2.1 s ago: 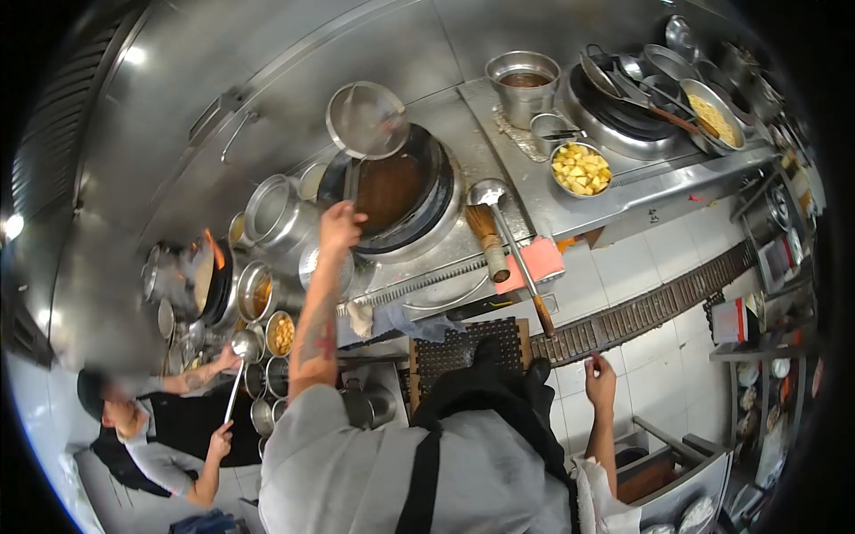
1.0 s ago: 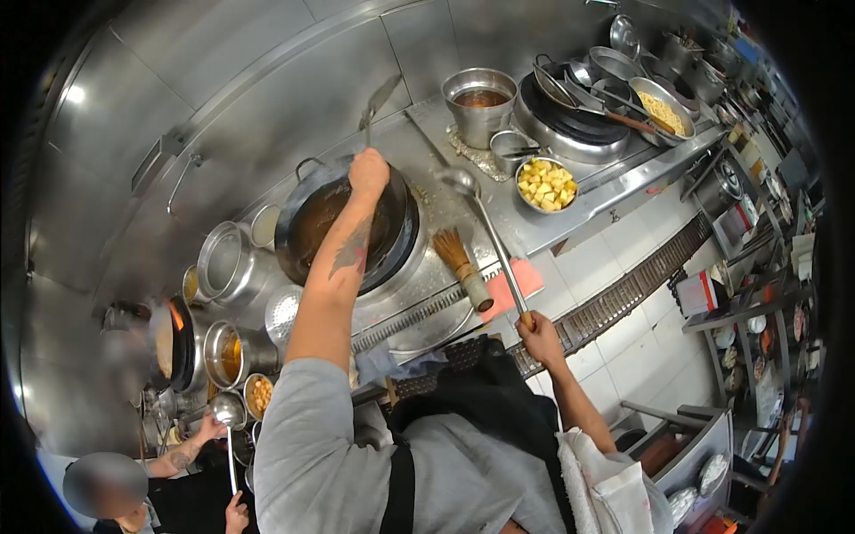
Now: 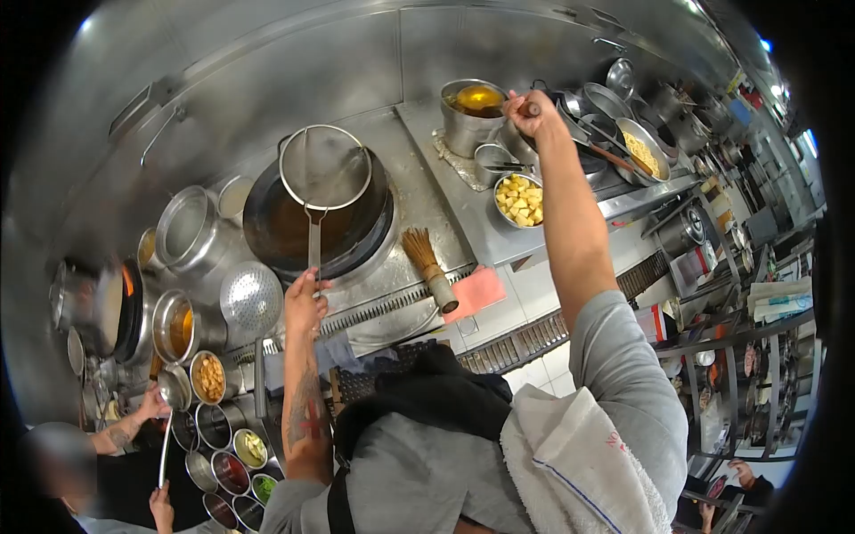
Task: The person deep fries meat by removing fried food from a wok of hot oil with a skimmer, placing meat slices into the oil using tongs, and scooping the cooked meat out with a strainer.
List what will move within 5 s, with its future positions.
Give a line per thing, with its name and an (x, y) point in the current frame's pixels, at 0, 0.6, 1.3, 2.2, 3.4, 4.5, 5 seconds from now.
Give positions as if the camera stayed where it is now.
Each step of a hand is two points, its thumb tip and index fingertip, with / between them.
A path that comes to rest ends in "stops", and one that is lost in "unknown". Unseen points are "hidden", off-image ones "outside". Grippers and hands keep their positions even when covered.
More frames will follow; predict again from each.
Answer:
round wire mesh skimmer: (323, 174) (317, 190) (311, 206) (322, 176) (460, 96) (471, 90) (471, 90)
long steel ladle with wooden grip: (497, 104) (385, 174) (484, 100) (456, 96) (459, 281) stops
left hand: (311, 273)/(317, 269) (300, 287)/(306, 283) (308, 300)/(314, 294) (308, 272)/(314, 267) (492, 139)/(494, 138) (463, 349)/(458, 345) (463, 390)/(458, 382)
right hand: (515, 98)/(511, 93) (417, 186)/(408, 175) (487, 111)/(490, 119) (481, 101)/(479, 93) (541, 347)/(543, 335) (525, 474)/(530, 468) (519, 491)/(523, 486)

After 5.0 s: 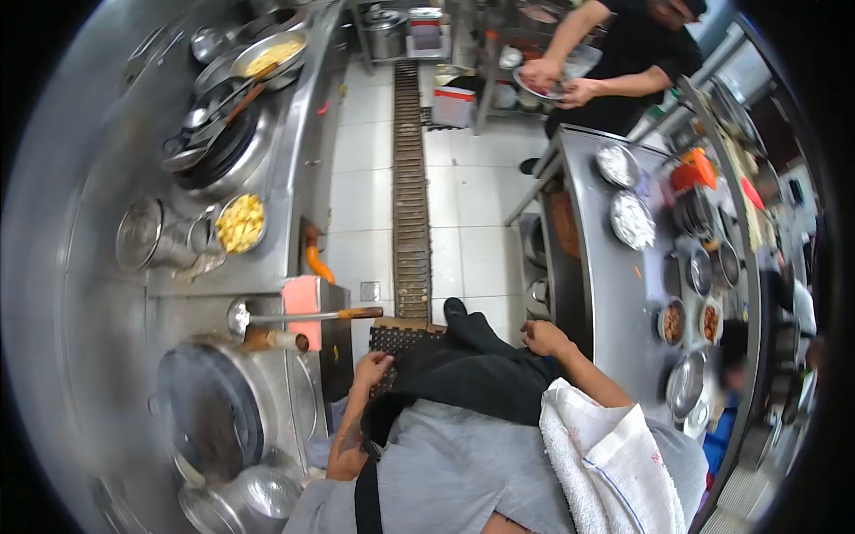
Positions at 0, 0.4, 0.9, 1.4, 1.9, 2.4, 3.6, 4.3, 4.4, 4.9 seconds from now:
steel tongs with black grips: (206, 226) (206, 226) (206, 230) (202, 261) (323, 260) (412, 269) (283, 378) (303, 370) (305, 369) (307, 342)
left hand: (388, 356)/(382, 356) (245, 262)/(261, 250) (200, 228)/(215, 212) (215, 273)/(216, 276) (344, 318)/(350, 312) (385, 370)/(386, 369) (382, 458)/(376, 458) (387, 439)/(387, 439) (381, 434)/(385, 438) (249, 426)/(228, 431)
right hand: (525, 338)/(524, 329) (501, 300)/(501, 292) (558, 380)/(561, 377) (521, 354)/(525, 351) (407, 344)/(404, 322) (424, 303)/(426, 298) (311, 394)/(316, 389) (329, 387)/(337, 384) (332, 384)/(341, 384) (336, 367)/(344, 358)

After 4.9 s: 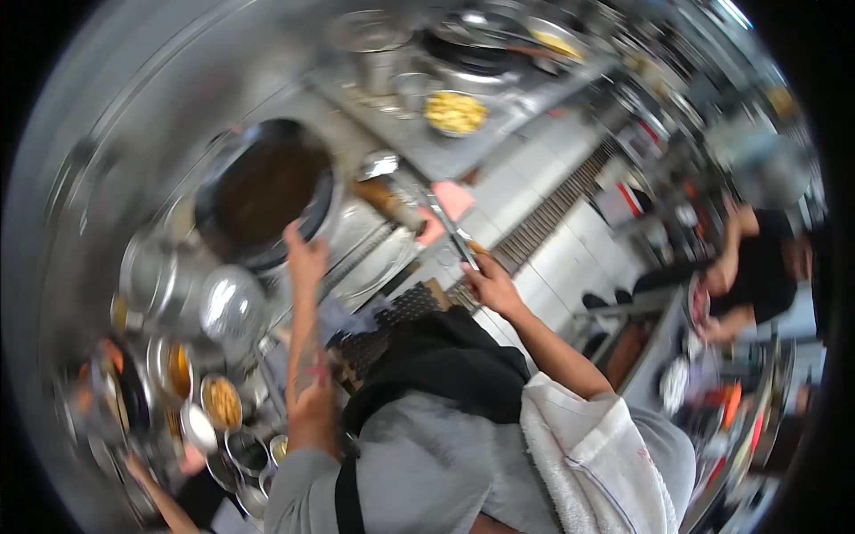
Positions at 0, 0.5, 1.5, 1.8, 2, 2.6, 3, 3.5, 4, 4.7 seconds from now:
steel tongs with black grips: (452, 230) (596, 284) (617, 284) (383, 183) (272, 192) (209, 213) (245, 206) (235, 259) (243, 202) (239, 243)
small stainless steel bowl: (699, 304) (699, 304) (571, 294) (381, 264) (252, 290) (207, 330) (209, 338) (214, 323) (204, 326) (219, 314)
meat slices: (700, 306) (700, 306) (599, 286) (350, 297) (260, 289) (217, 320) (221, 328) (227, 311) (218, 316) (229, 303)
left hand: (318, 235)/(293, 220) (445, 279)/(444, 268) (495, 262)/(499, 259) (361, 269)/(371, 266) (277, 286)/(284, 281) (234, 310)/(235, 309) (238, 321)/(237, 315) (231, 309)/(235, 302) (229, 313)/(231, 308) (241, 301)/(244, 295)
right hand: (466, 266)/(468, 269) (590, 321)/(597, 322) (588, 324)/(588, 328) (434, 230)/(436, 219) (323, 203)/(323, 179) (229, 188)/(232, 174) (257, 194)/(259, 186) (253, 244)/(260, 221) (263, 186)/(271, 171) (262, 227)/(268, 205)

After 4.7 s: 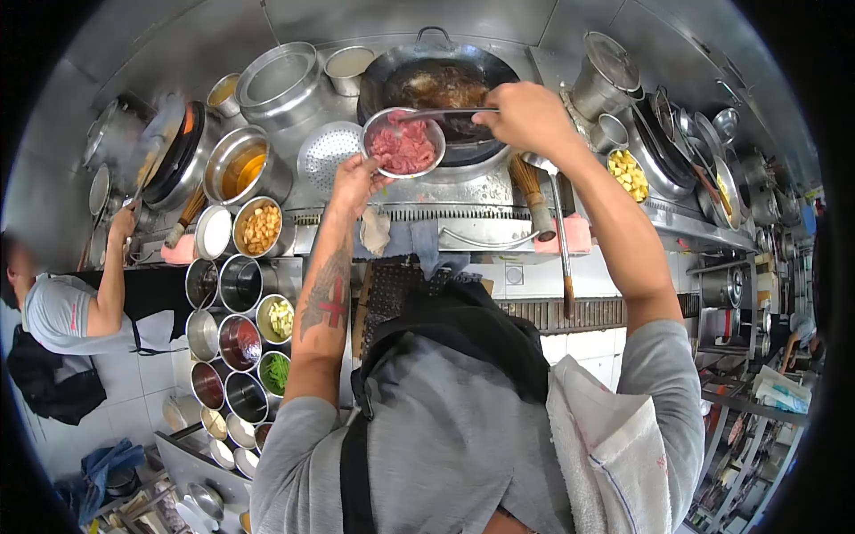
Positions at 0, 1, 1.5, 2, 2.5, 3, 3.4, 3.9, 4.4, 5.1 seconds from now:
steel tongs with black grips: (448, 112) (427, 148) (470, 116) (453, 93) (646, 244) (566, 130) (486, 57) (461, 108) (477, 76) (492, 73)
small stainless steel bowl: (403, 143) (397, 154) (392, 135) (385, 128) (331, 216) (365, 159) (380, 140) (402, 120) (381, 123) (417, 101)
meat slices: (402, 146) (396, 166) (394, 144) (388, 138) (337, 227) (368, 171) (383, 150) (405, 126) (387, 130) (414, 108)
left hand: (381, 158)/(387, 156) (362, 166)/(372, 172) (370, 148)/(377, 153) (359, 142)/(364, 151) (302, 238)/(310, 249) (335, 180)/(343, 190) (355, 152)/(360, 164) (379, 131)/(384, 139) (364, 132)/(368, 140) (391, 104)/(385, 119)
right hand: (483, 120)/(497, 111) (460, 155)/(476, 148) (494, 119)/(501, 117) (489, 101)/(511, 96) (653, 286)/(656, 283) (451, 119)/(454, 121) (497, 64)/(505, 63) (495, 116)/(504, 107) (500, 83)/(510, 83) (520, 83)/(531, 79)

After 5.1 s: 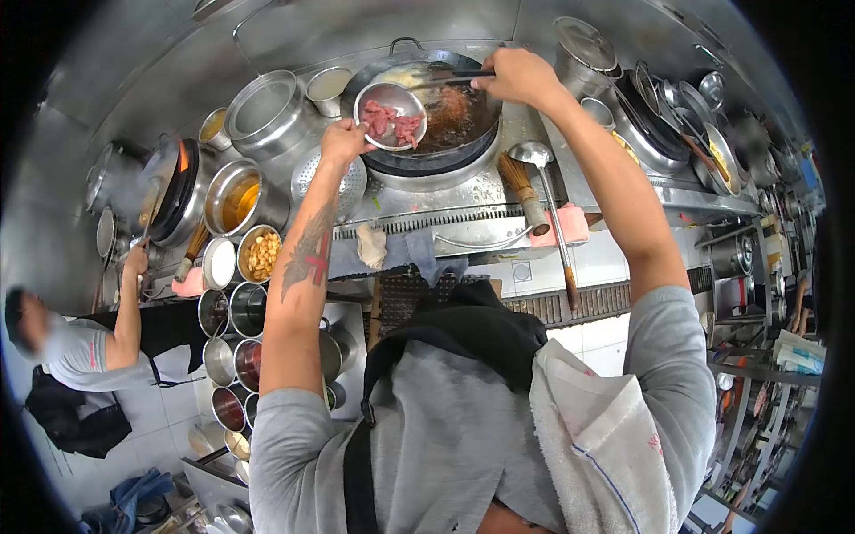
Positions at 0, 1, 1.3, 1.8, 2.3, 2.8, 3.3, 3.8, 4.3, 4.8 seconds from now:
steel tongs with black grips: (452, 79) (443, 120) (441, 136) (433, 107) (454, 122) (458, 129) (564, 125) (613, 123) stops
small stainless steel bowl: (390, 116) (401, 119) (378, 120) (377, 121) (414, 110) (401, 111) (364, 131) (421, 212) (581, 450) outside
meat slices: (390, 123) (389, 130) (391, 141) (369, 147) (400, 117) (416, 124) (414, 105) stops
left hand: (366, 123)/(362, 138) (363, 125)/(360, 138) (355, 127)/(352, 140) (345, 126)/(339, 142) (377, 114)/(369, 126) (366, 122)/(357, 137) (317, 159)/(319, 170) (369, 226)/(363, 241) (561, 411)/(552, 408) (562, 453)/(557, 451)
right hand: (482, 83)/(494, 76) (473, 127)/(486, 118) (467, 146)/(478, 144) (464, 113)/(475, 101) (492, 133)/(497, 129) (498, 138)/(501, 136) (576, 147)/(576, 156) (617, 144)/(615, 153) (506, 409)/(511, 407) (513, 417)/(511, 410)

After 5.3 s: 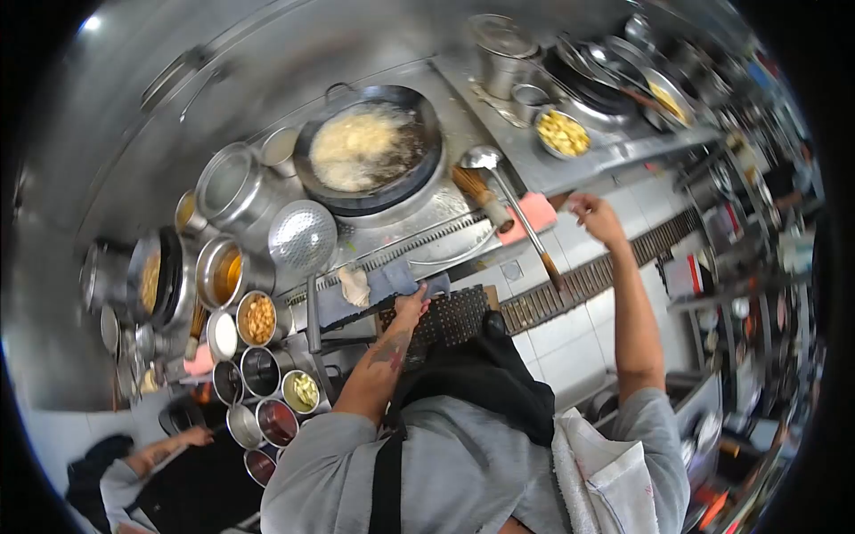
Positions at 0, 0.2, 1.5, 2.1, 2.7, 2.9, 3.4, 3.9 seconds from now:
round wire mesh skimmer: (505, 36) (505, 36) (301, 127) (358, 148) (286, 124) (292, 138) (364, 137) (328, 137)
long steel ladle with wooden grip: (518, 214) (518, 214) (517, 210) (520, 216) (520, 216) (520, 216) (519, 180) (415, 152)
meat slices: (355, 147) (355, 147) (355, 147) (355, 147) (355, 147) (355, 147) (375, 130) (353, 141)
left hand: (425, 284)/(426, 295) (424, 301)/(421, 307) (288, 187)/(287, 189) (274, 229)/(271, 218) (270, 192)/(269, 193) (282, 201)/(286, 201) (346, 209)/(353, 205) (322, 203)/(328, 200)
right hand: (574, 207)/(572, 200) (573, 101)/(576, 107) (551, 257)/(548, 260) (506, 321)/(512, 301) (548, 309)/(549, 309) (559, 284)/(555, 285) (533, 252)/(539, 258) (469, 204)/(463, 191)

